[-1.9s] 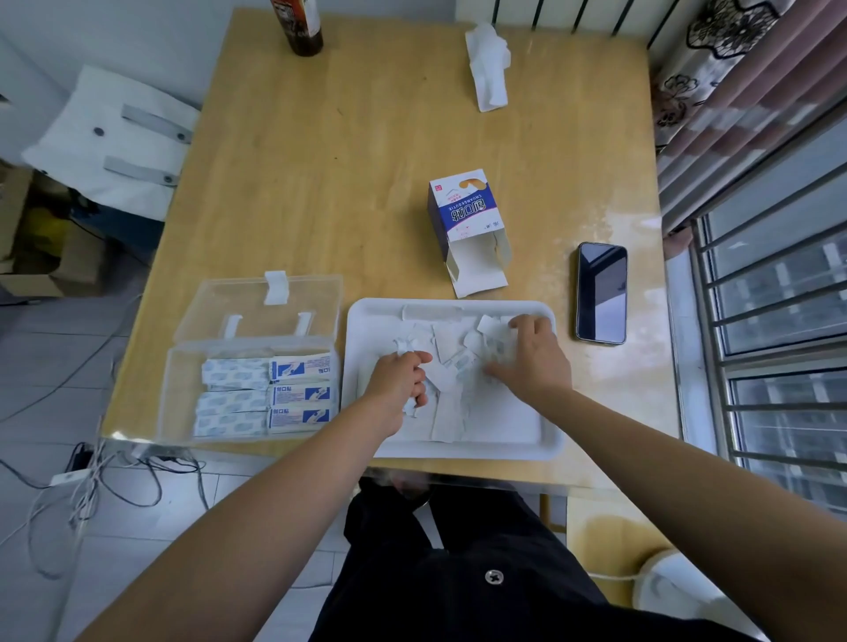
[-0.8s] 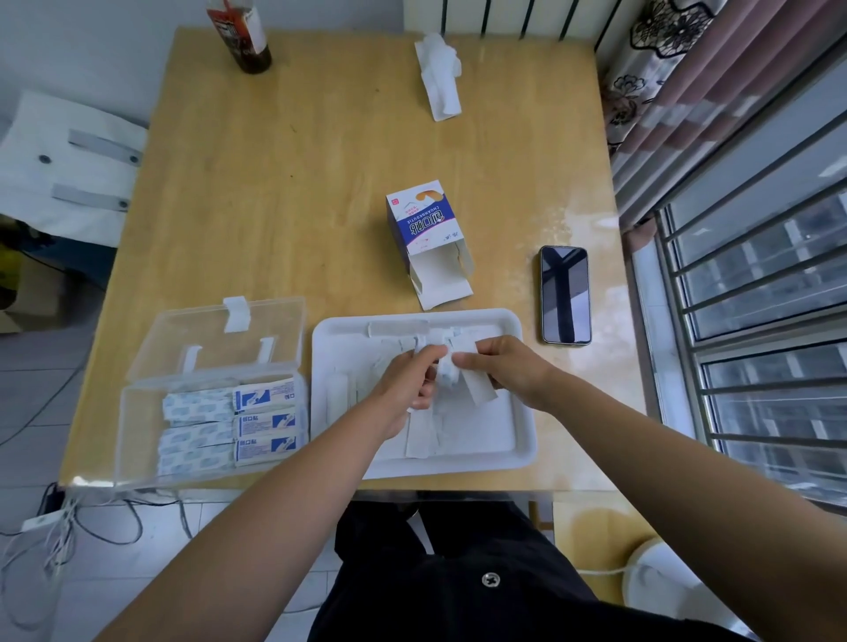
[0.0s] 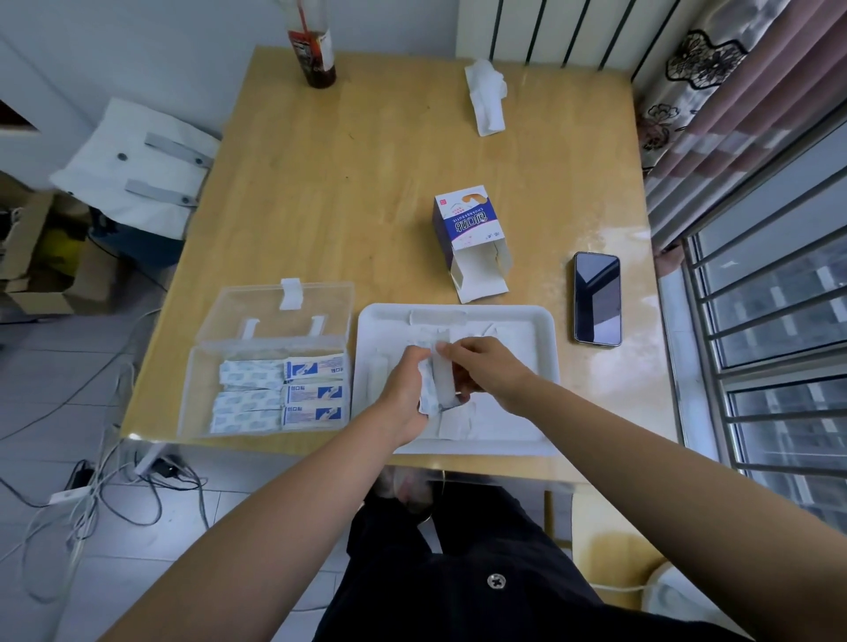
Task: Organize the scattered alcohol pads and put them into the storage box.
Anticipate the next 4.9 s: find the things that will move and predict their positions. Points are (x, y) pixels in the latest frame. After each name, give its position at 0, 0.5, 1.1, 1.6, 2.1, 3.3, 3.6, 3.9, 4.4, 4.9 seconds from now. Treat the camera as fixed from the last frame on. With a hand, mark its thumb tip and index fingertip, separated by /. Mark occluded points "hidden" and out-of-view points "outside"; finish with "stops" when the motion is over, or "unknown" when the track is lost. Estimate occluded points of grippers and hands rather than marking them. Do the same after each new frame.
stack of pale green-printed pads: (434, 379) (416, 375) (425, 372) (430, 365) (429, 363) (467, 369) (471, 365) (470, 351) (415, 337) (303, 365)
left hand: (430, 352)/(458, 359) (418, 363)/(439, 362) (416, 337)/(443, 346) (420, 334)/(440, 342) (422, 325)/(444, 334) (456, 375)/(452, 359) (463, 371)/(458, 356) (453, 356)/(452, 351) (397, 322)/(394, 330) (285, 348)/(279, 359)
right hand: (436, 343)/(445, 370) (439, 368)/(446, 365) (443, 357)/(457, 354) (443, 357)/(450, 346) (445, 343)/(450, 342) (486, 381)/(490, 361) (484, 369)/(487, 362) (489, 356)/(497, 361) (428, 349)/(433, 356) (329, 358)/(341, 361)

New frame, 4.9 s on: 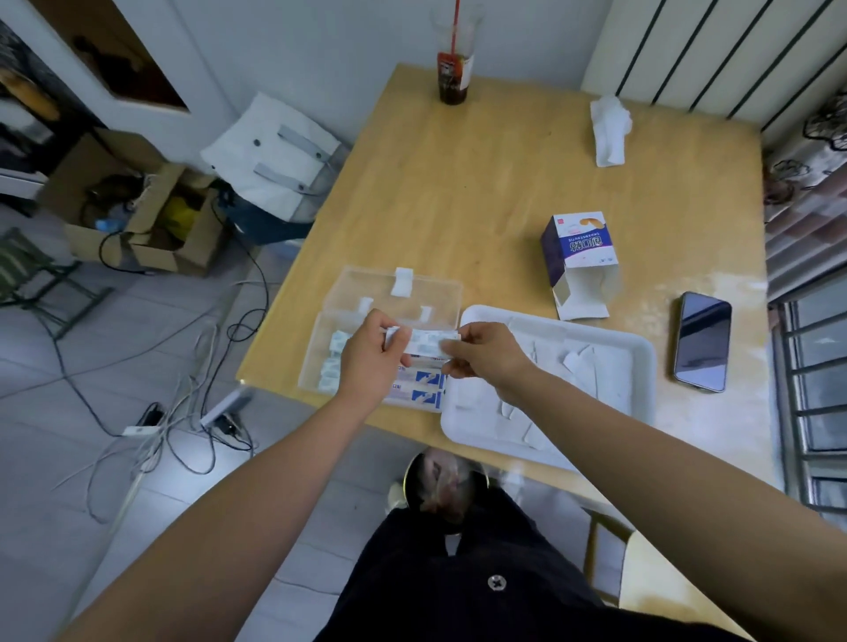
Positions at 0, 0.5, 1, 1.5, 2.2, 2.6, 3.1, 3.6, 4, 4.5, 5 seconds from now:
stack of pale green-printed pads: (423, 344) (413, 340) (398, 341) (357, 348) (341, 361) (339, 363) (343, 361) (353, 366) stops
stack of pale green-printed pads: hidden hidden hidden hidden hidden hidden hidden hidden hidden (557, 365) (548, 386)
left hand: (407, 326)/(399, 336) (348, 359)/(359, 352) (345, 340)/(363, 348) (339, 332)/(338, 336) (306, 336)/(307, 339) (310, 338)/(309, 340) (312, 338)/(305, 329) (468, 330)/(472, 337) (520, 387)/(522, 381) (533, 392)/(525, 385) (515, 372)/(523, 376)
right hand: (443, 344)/(453, 349) (435, 342)/(438, 348) (419, 340)/(423, 348) (373, 344)/(367, 344) (359, 373)/(351, 371) (353, 376)/(354, 377) (365, 367)/(363, 370) (515, 343)/(503, 344) (545, 386)/(565, 376) (575, 380)/(580, 378) (583, 400)/(578, 393)

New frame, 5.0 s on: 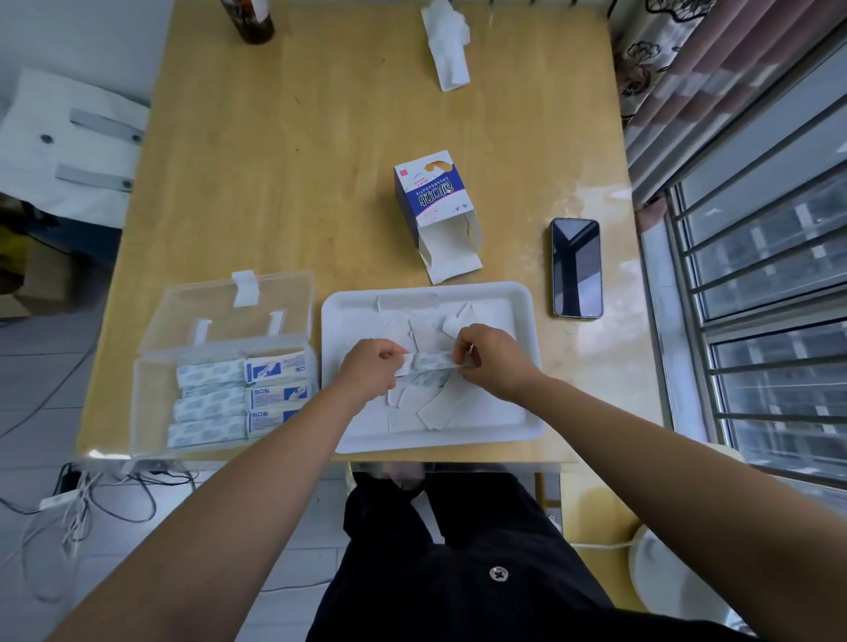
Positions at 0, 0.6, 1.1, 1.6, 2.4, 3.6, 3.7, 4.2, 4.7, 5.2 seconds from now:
stack of pale green-printed pads: (431, 361) (436, 343) (487, 351) (463, 361) (456, 353) (417, 352) (417, 350) (401, 357) (393, 361) (389, 364)
blue-and-white pad packet: hidden hidden hidden (444, 371) hidden hidden hidden (390, 336) stops
left hand: (395, 356)/(406, 357) (423, 344)/(419, 339) (460, 395)/(442, 370) (447, 360)/(446, 374) (433, 335)/(426, 342) (401, 356)/(414, 353) (400, 355)/(418, 352) (390, 344)/(409, 343) (386, 351)/(403, 351) (383, 354)/(400, 354)
right hand: (469, 367)/(460, 363) (454, 344)/(450, 338) (498, 361)/(499, 364) (467, 373)/(476, 371) (465, 367)/(472, 364) (435, 348)/(443, 354) (429, 353)/(440, 359) (432, 348)/(441, 351) (427, 354)/(454, 334) (457, 349)/(465, 348)

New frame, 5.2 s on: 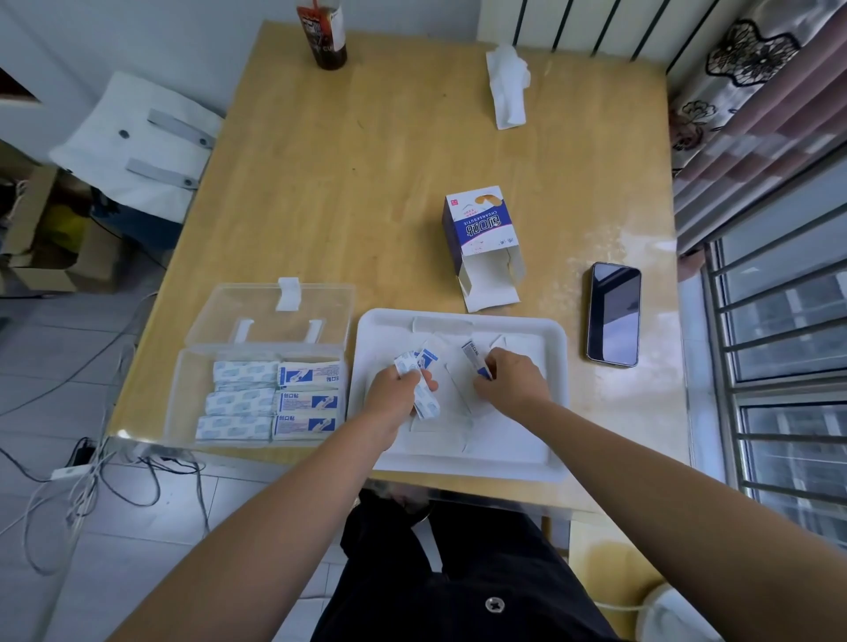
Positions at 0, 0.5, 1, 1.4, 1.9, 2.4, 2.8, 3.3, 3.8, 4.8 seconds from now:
stack of pale green-printed pads: (417, 385) (406, 387) (407, 385) (421, 357) (437, 366) (457, 368) (453, 363) (461, 362) (464, 362) (469, 351)
left hand: (412, 374)/(430, 377) (400, 378)/(418, 378) (402, 380)/(420, 378) (418, 366)/(435, 366) (437, 367)/(453, 368) (451, 378)/(470, 376) (451, 374)/(468, 372) (480, 371)/(474, 375) (477, 373)/(472, 377) (462, 334)/(479, 340)
right hand: (485, 379)/(494, 379) (457, 390)/(481, 383) (459, 390)/(482, 373) (494, 364)/(530, 341) (496, 371)/(520, 343) (499, 374)/(515, 348) (507, 374)/(513, 374) (494, 397)/(498, 381) (502, 365)/(498, 371) (497, 333)/(487, 327)

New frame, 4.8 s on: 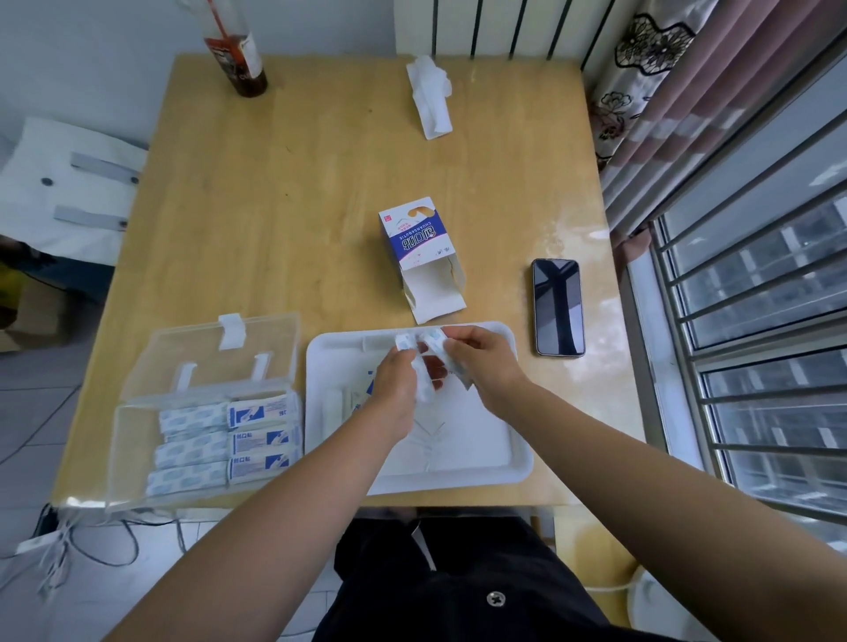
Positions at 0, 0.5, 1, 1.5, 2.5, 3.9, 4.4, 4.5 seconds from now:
stack of pale green-printed pads: (420, 364) (429, 373) (455, 394) (454, 375) (283, 406) (166, 458) (190, 450) (190, 450)
left hand: (411, 348)/(430, 352) (424, 363)/(440, 350) (441, 396)/(442, 385) (435, 377)/(437, 368) (260, 386)/(264, 402) (118, 449)/(115, 434) (115, 432)/(98, 414) (153, 411)/(151, 393)
right hand: (444, 343)/(434, 339) (433, 384)/(431, 378) (485, 398)/(476, 385) (480, 372)/(476, 367) (301, 391)/(312, 388) (215, 433)/(212, 428) (191, 423)/(185, 427) (237, 396)/(227, 404)

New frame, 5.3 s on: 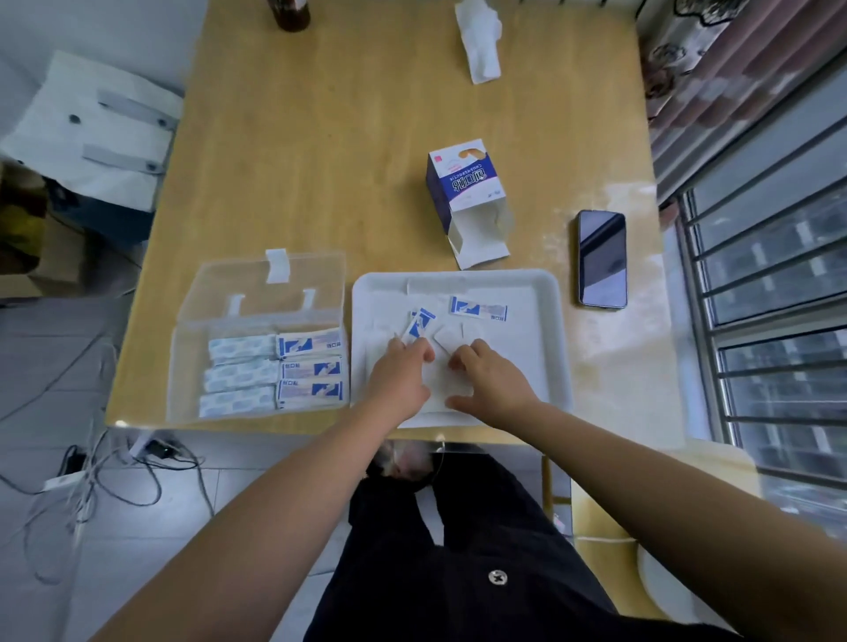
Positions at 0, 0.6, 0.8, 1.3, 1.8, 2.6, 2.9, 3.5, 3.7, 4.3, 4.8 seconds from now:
stack of blue-and-white pads: (447, 377) (438, 377) (434, 376) (455, 334) (442, 348) (514, 313) (509, 318) (512, 311) (496, 302) (475, 316) (454, 335)
blue-and-white pad packet: (418, 326) (413, 326) (407, 323) (392, 315) (392, 315) (392, 315) (392, 315) (392, 315) (392, 315) (392, 304) (401, 324)
left hand: (422, 386)/(430, 354) (405, 373)/(425, 352) (398, 371)/(422, 340) (451, 318)/(452, 343) (442, 341)/(447, 329) (444, 317)/(451, 303) (465, 308)/(464, 292) (471, 306)/(464, 309) (483, 309)/(478, 310) (404, 324)/(399, 316) (395, 328)/(383, 297)
right hand: (447, 398)/(456, 362) (452, 398)/(450, 380) (448, 393)/(444, 380) (469, 342)/(471, 332) (448, 333)/(458, 335) (521, 309)/(520, 322) (516, 311)/(516, 323) (515, 312)/(513, 327) (497, 302)/(498, 308) (480, 313)/(472, 324) (458, 331)/(462, 343)

